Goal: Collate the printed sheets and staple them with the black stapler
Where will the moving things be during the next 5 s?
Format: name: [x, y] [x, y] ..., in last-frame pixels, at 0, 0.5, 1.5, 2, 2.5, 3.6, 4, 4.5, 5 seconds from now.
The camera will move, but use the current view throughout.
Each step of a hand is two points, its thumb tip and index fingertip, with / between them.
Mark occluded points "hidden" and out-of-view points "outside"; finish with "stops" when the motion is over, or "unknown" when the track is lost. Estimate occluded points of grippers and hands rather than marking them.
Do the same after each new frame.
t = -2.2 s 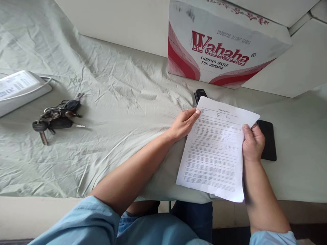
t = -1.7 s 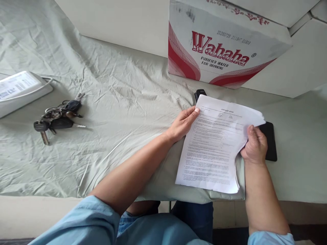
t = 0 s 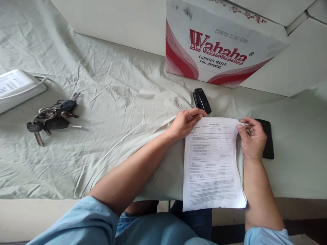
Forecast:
stack of printed sheets: [212, 163] [214, 164] [218, 148] [219, 148] [219, 149] [221, 161] [219, 158] stops
black stapler: [202, 101] [202, 101] [202, 101] [202, 101] [202, 101] [202, 101] [202, 101] [211, 109] [210, 109]
left hand: [203, 115]/[206, 118] [206, 116]/[207, 118] [210, 114]/[202, 116] [212, 118]/[191, 124] [212, 115]/[191, 124] [192, 122]/[193, 118] [191, 120]/[196, 115] [201, 104]/[208, 98] [205, 108]/[209, 101]
right hand: [236, 124]/[242, 119] [238, 125]/[241, 125] [242, 126]/[244, 126] [251, 126]/[246, 125] [251, 127]/[242, 127] [235, 128]/[234, 133] [234, 126]/[232, 130] [235, 124]/[232, 128] [235, 125]/[234, 132]

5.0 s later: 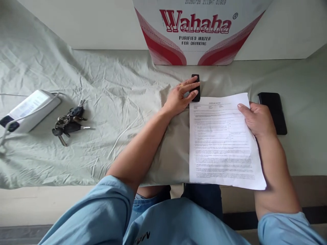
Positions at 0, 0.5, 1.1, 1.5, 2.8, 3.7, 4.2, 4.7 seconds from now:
stack of printed sheets: [223, 140] [236, 148] [220, 128] [219, 125] [218, 125] [214, 124] [214, 121] [221, 118]
black stapler: [196, 88] [195, 88] [189, 73] stops
left hand: [198, 91]/[202, 84] [196, 86]/[198, 82] [205, 97]/[196, 100] [192, 74]/[189, 96] [197, 79]/[186, 97] [193, 73]/[190, 95] [189, 71]/[193, 88] unknown
right hand: [234, 104]/[236, 112] [237, 109]/[237, 113] [245, 101]/[248, 98] [249, 100]/[254, 97] [257, 97]/[262, 100] [250, 98]/[256, 97] [238, 104]/[240, 101] [245, 100]/[244, 101]

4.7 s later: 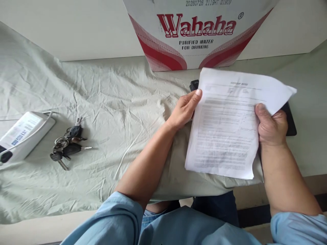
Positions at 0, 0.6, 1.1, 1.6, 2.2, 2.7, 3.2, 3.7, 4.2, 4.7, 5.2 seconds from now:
stack of printed sheets: [228, 123] [231, 116] [233, 114] [237, 122] [230, 145] [236, 154] [234, 151] [236, 152] [236, 153] [238, 162] [232, 142]
black stapler: [195, 85] [195, 85] [195, 85] [195, 85] [195, 85] [195, 85] [203, 94] [204, 95] [204, 96] [205, 95] [203, 87]
right hand: [255, 105]/[252, 104] [262, 102]/[255, 99] [269, 101]/[258, 100] [265, 100]/[259, 99] [245, 108]/[240, 111] [238, 114]/[240, 118] [240, 111]/[241, 115] [241, 110]/[240, 115] [242, 110]/[240, 113] [242, 119]/[240, 119] [250, 107]/[250, 104]

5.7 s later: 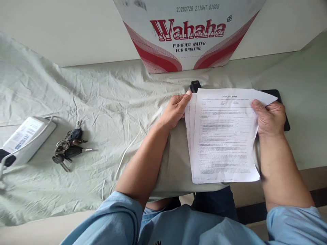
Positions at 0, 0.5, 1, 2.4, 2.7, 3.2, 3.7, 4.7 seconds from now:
left hand: [196, 86]/[187, 108] [198, 108]/[190, 108] unknown
right hand: [250, 102]/[252, 98] [249, 102]/[249, 101] [248, 103]/[249, 103] [262, 100]/[261, 103] [262, 101]/[264, 101] [265, 102]/[266, 103] [260, 98]/[261, 103] [256, 98]/[258, 104]

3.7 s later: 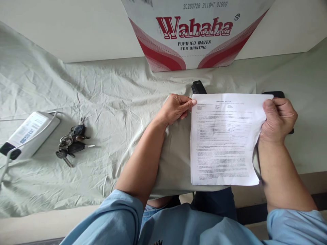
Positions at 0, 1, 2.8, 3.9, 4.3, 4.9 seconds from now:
stack of printed sheets: [226, 138] [225, 140] [230, 152] [232, 147] [228, 160] [229, 153]
black stapler: [199, 88] [199, 88] [199, 88] [203, 97] stops
left hand: [204, 101]/[189, 111] [206, 101]/[186, 112] [191, 121]/[187, 124] [200, 109]/[207, 100] [202, 107]/[210, 98] [209, 108]/[211, 97]
right hand: [265, 100]/[265, 105] [261, 100]/[262, 105] [236, 117]/[242, 118] [242, 110]/[245, 112] [233, 118]/[232, 118] [237, 115]/[238, 113]

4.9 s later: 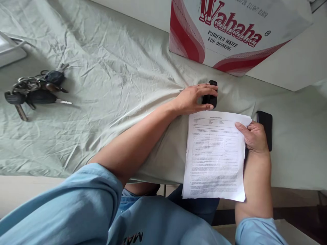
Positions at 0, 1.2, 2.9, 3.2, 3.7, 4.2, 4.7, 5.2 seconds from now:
stack of printed sheets: [216, 156] [214, 150] [220, 137] [221, 133] [224, 130] stops
black stapler: [211, 95] [211, 94] [220, 85] stops
left hand: [213, 109]/[217, 98] [213, 109]/[216, 98] [214, 100]/[200, 115] [209, 95]/[203, 110] [208, 93]/[200, 109] [207, 92]/[204, 108] [209, 92]/[205, 107] [209, 94]/[200, 109]
right hand: [234, 123]/[233, 122] [235, 121]/[235, 121] [246, 123]/[250, 118] [249, 122]/[256, 118] [254, 124]/[263, 121] [250, 122]/[260, 119] [251, 121]/[260, 118] [253, 120]/[261, 117]

